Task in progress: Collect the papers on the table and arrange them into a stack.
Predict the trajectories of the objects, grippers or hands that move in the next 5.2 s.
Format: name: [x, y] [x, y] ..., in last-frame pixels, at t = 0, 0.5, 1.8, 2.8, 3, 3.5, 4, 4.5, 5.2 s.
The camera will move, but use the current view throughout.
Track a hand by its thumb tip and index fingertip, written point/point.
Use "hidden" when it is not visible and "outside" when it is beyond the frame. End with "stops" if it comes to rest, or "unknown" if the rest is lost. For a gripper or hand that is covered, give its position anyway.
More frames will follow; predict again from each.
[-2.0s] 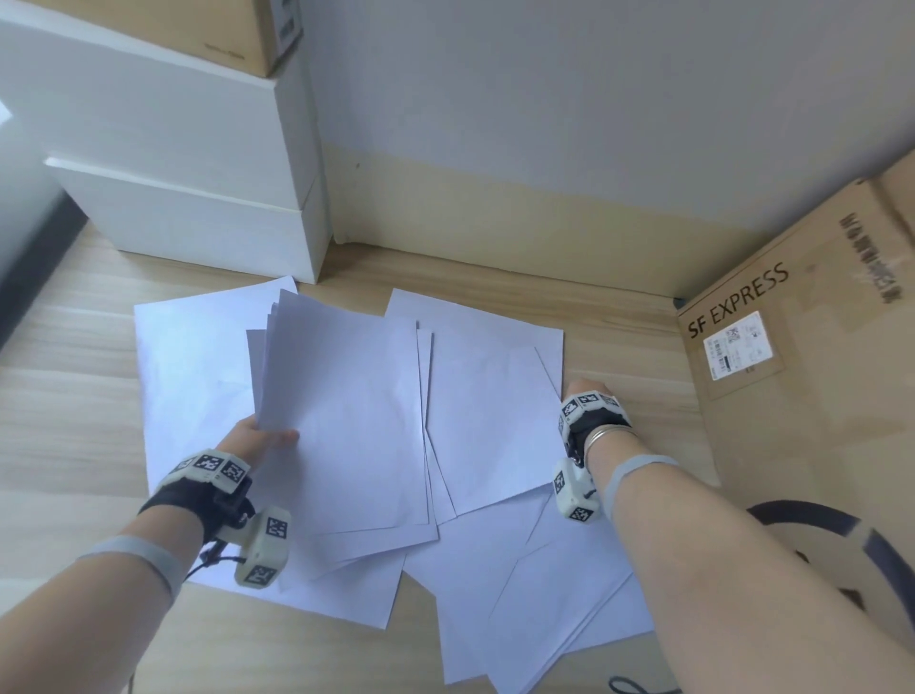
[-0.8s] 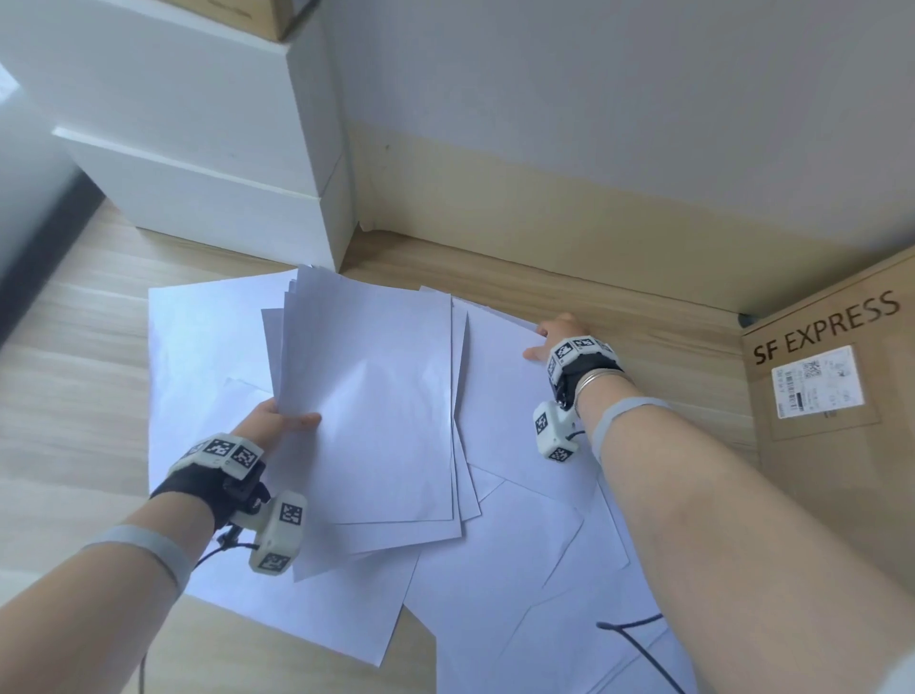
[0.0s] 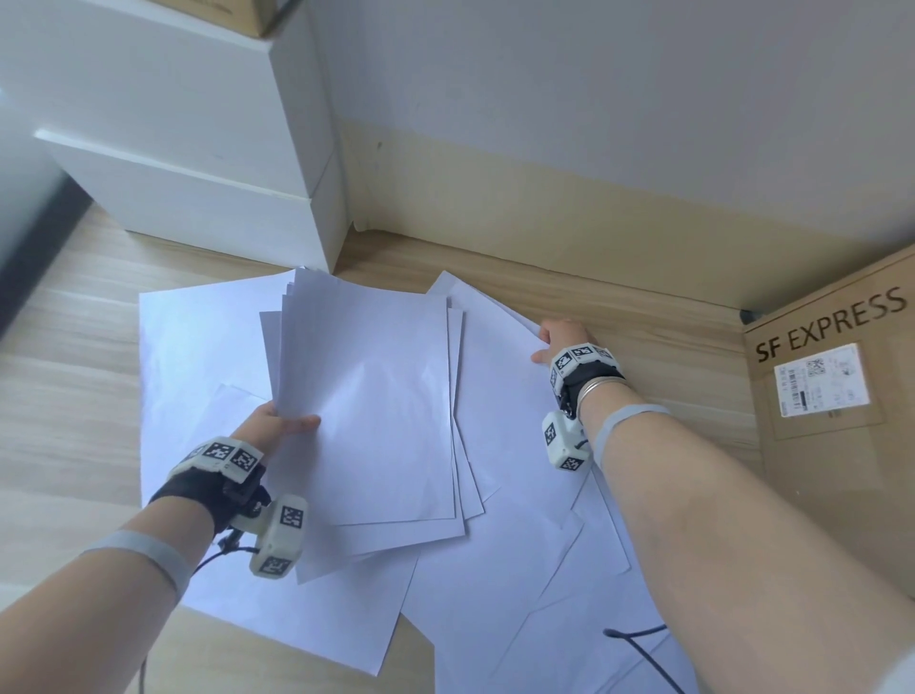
stack of white papers: [369, 408] [365, 413] [379, 413] [353, 359] [351, 356] [352, 333] [345, 336] [353, 327] [365, 323]
loose white paper sheets: [508, 393] [532, 366] hidden hidden hidden hidden hidden hidden hidden
left hand: [318, 425]/[314, 415] [314, 434]/[307, 422] [334, 432]/[314, 440] [210, 226]/[212, 243] [199, 196]/[188, 231] [301, 344]/[287, 318] [294, 341]/[295, 312] [308, 369]/[297, 334] [322, 373]/[310, 359]
right hand: [539, 355]/[542, 345] [615, 336]/[607, 319] [447, 410]/[467, 398] [433, 326]/[454, 311] [429, 311]/[452, 280] [434, 262]/[447, 262] [479, 201]/[466, 211] [421, 326]/[431, 326] [424, 373]/[441, 364]

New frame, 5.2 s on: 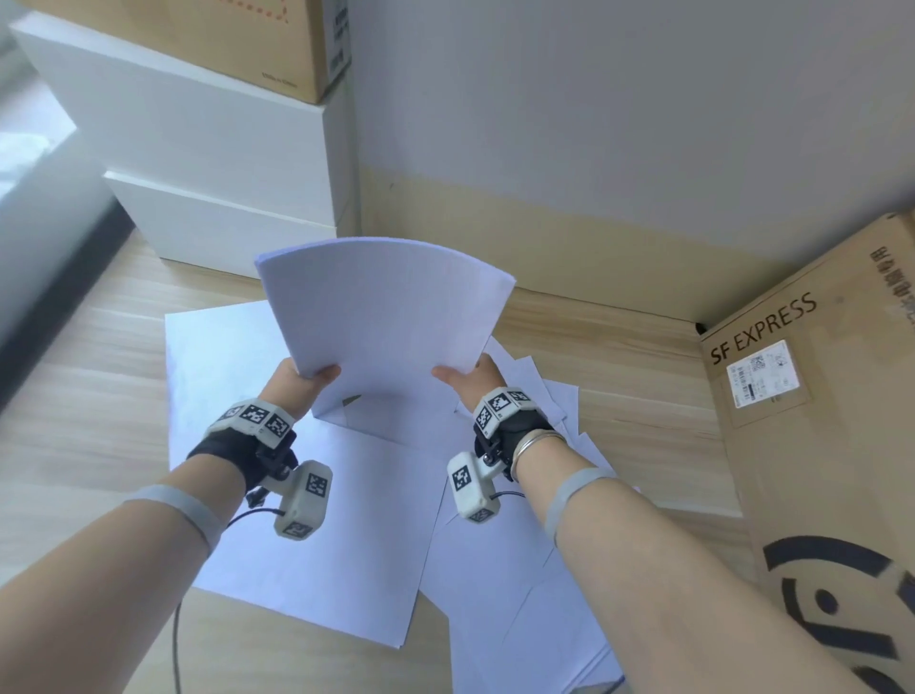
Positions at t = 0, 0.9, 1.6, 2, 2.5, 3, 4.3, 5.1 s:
stack of white papers: [383, 326] [263, 388] [221, 418] [205, 411] [190, 419] [216, 413] [263, 442] [311, 426]
loose white paper sheets: [332, 501] [332, 501] [309, 564] [326, 460] [301, 410] [322, 399] [351, 433] hidden
loose white paper sheets: hidden [477, 397] [477, 397] [477, 397] [477, 397] [477, 397] [477, 397] [446, 443]
left hand: [347, 368]/[333, 360] [221, 430]/[216, 420] [163, 462]/[165, 456] [150, 454]/[159, 437] [136, 462]/[143, 447] [159, 453]/[163, 442] [268, 457]/[261, 463] [254, 447]/[251, 441]
right hand: [434, 366]/[447, 361] [355, 403]/[364, 404] [345, 474]/[342, 418] [339, 407]/[364, 397] [322, 414]/[338, 392] [349, 399]/[366, 357] [419, 414]/[424, 408] [452, 393]/[443, 383]

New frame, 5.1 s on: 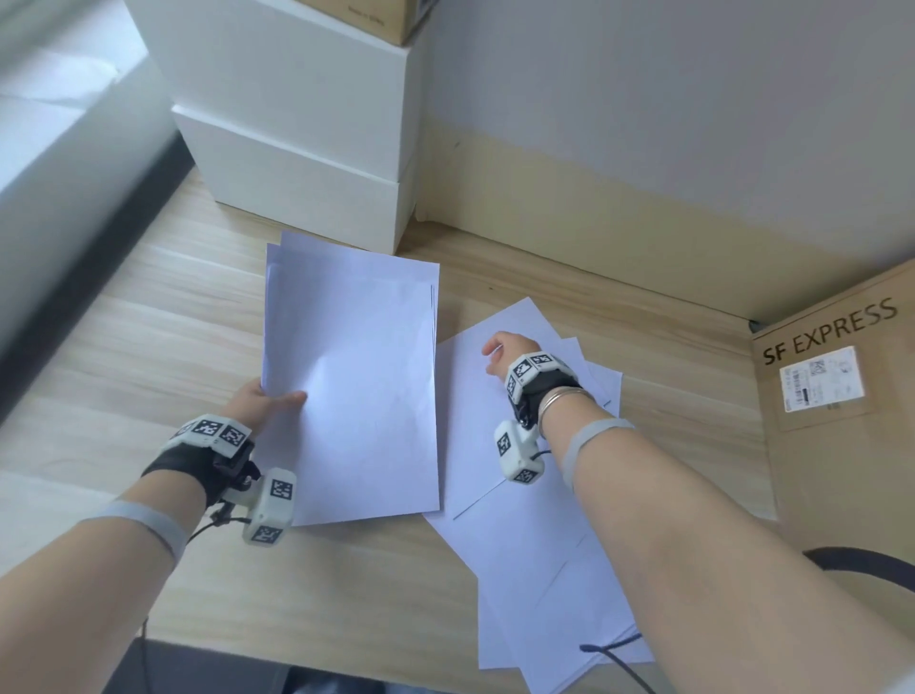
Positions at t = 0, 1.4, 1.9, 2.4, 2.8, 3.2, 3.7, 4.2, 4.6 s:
stack of white papers: [355, 384] [375, 383] [392, 373] [395, 390] [394, 395] [405, 394] [415, 403] [420, 407] [421, 412]
loose white paper sheets: [483, 415] [494, 421] [519, 430] [512, 468] [507, 479] [528, 455] [538, 461] [562, 435] [596, 404]
left hand: [301, 398]/[296, 392] [329, 396]/[329, 385] [343, 386]/[344, 378] [348, 400]/[349, 389] [345, 407]/[350, 399] [355, 408]/[361, 398] [368, 413]/[373, 405] [374, 410]/[374, 405] [378, 415]/[374, 405]
right hand: [496, 366]/[487, 355] [480, 380]/[477, 342] [525, 373]/[516, 365] [513, 429]/[529, 387] [519, 436]/[528, 397] [584, 436]/[593, 432] [595, 446]/[608, 429] [645, 426]/[642, 400] [677, 414]/[672, 405]

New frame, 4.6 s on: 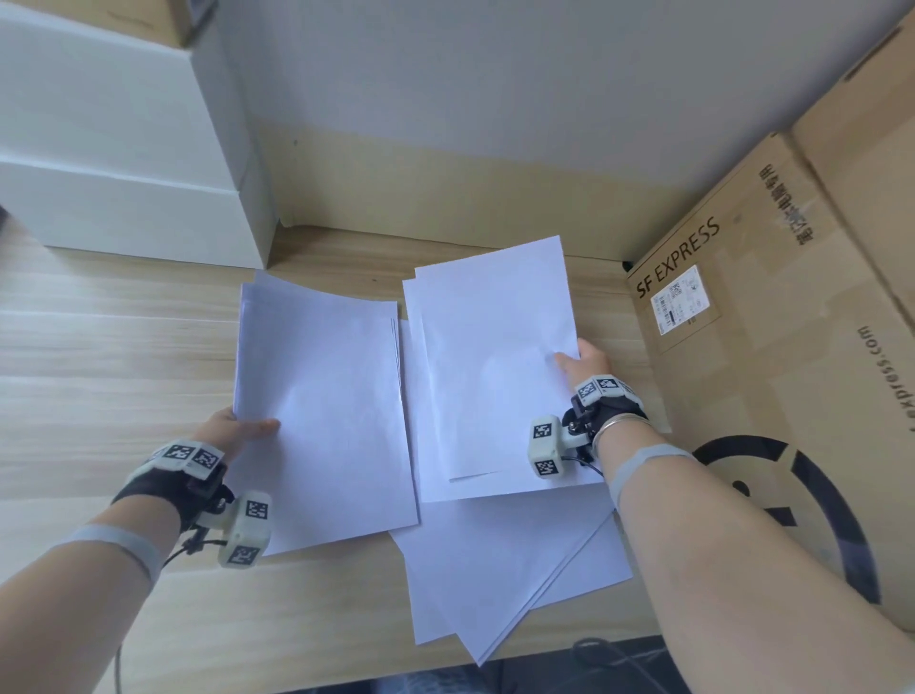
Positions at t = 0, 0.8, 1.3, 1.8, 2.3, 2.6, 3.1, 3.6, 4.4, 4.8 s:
stack of white papers: [323, 415] [334, 418] [346, 322] [336, 308] [322, 300] [317, 292] [318, 292] [326, 295] [368, 338] [355, 368]
loose white paper sheets: [500, 551] [500, 551] [500, 551] [500, 551] [500, 551] [500, 551] [500, 551] [500, 551] [486, 498] [473, 498]
left hand: [275, 429]/[272, 420] [303, 422]/[285, 424] [304, 365]/[291, 365] [289, 319]/[274, 288] [283, 296]/[269, 270] [202, 203]/[241, 224] [209, 197]/[210, 186] [288, 326]/[279, 320] [320, 358]/[312, 355] [316, 386]/[299, 382]
right hand: [559, 358]/[556, 351] [400, 398]/[419, 387] [418, 341]/[421, 334] [391, 294]/[407, 276] [427, 200]/[415, 183] [382, 217]/[404, 186] [380, 264]/[395, 243] [383, 330]/[395, 323] [527, 464]/[570, 422] [491, 422]/[515, 380]

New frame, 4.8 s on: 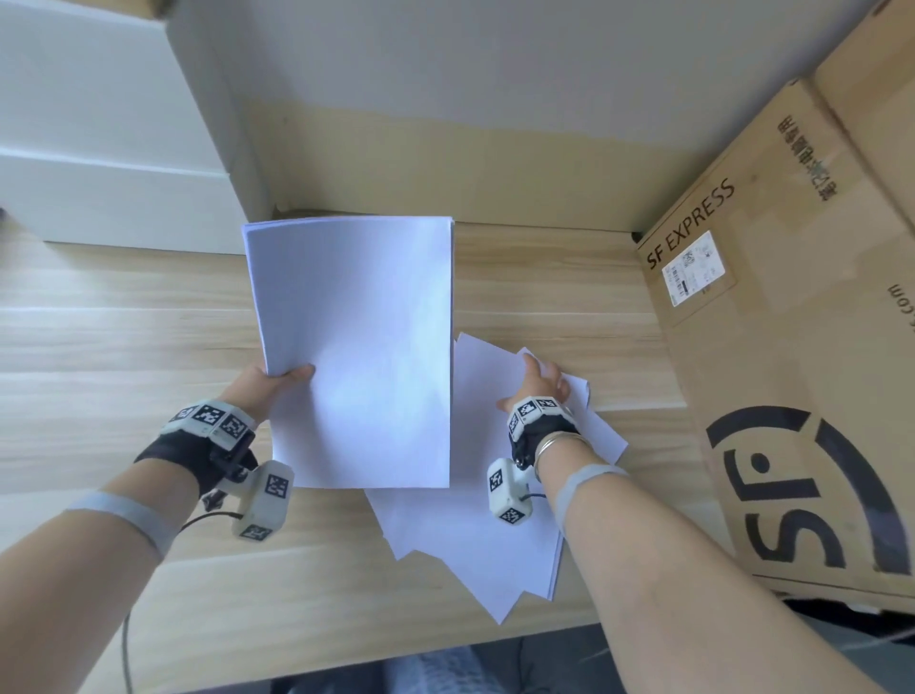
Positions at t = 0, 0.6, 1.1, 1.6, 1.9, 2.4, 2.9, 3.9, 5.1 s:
stack of white papers: [357, 352] [368, 379] [363, 385] [376, 385] [363, 379] [341, 397] [332, 412] [400, 323] [371, 280]
loose white paper sheets: [483, 479] [489, 461] [478, 458] [461, 502] [481, 445] [518, 400] [443, 401] hidden hidden
left hand: [318, 371]/[302, 368] [324, 390]/[316, 395] [319, 394]/[312, 400] [332, 398]/[324, 405] [318, 393]/[310, 403] [295, 410]/[285, 419] [324, 419]/[315, 422] [365, 347]/[350, 357] [324, 261]/[311, 235]
right hand: [499, 403]/[522, 359] [534, 392]/[569, 367] [524, 398]/[559, 378] [477, 399]/[489, 386] [523, 379]/[514, 373] [578, 342]/[568, 337] [513, 351]/[499, 347] [478, 327]/[478, 315] [481, 178]/[479, 155]

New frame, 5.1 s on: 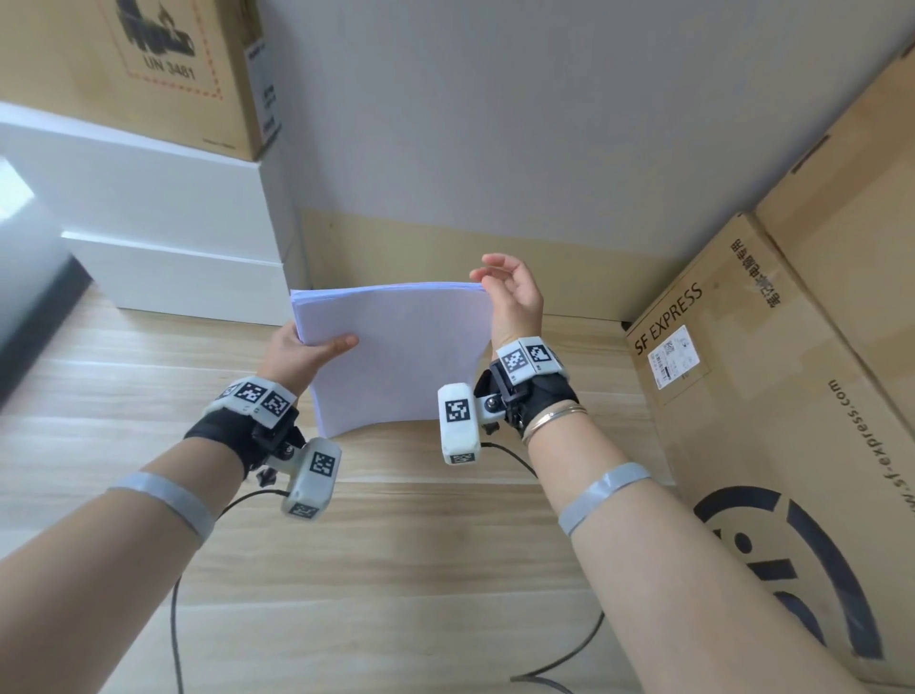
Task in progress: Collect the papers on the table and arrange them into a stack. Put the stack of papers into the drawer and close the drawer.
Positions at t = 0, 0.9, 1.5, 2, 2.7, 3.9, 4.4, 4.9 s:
stack of white papers: [393, 355] [391, 362] [391, 357] [378, 402] [347, 457] [205, 667] outside outside
left hand: [358, 339]/[349, 317] [360, 395]/[350, 371] [357, 389]/[346, 379] [334, 435]/[330, 428] [304, 481]/[298, 477] outside outside outside
right hand: [485, 281]/[483, 266] [428, 389]/[442, 374] [425, 392]/[443, 388] [414, 422]/[446, 426] [394, 465]/[421, 457] [281, 642]/[290, 608] outside outside

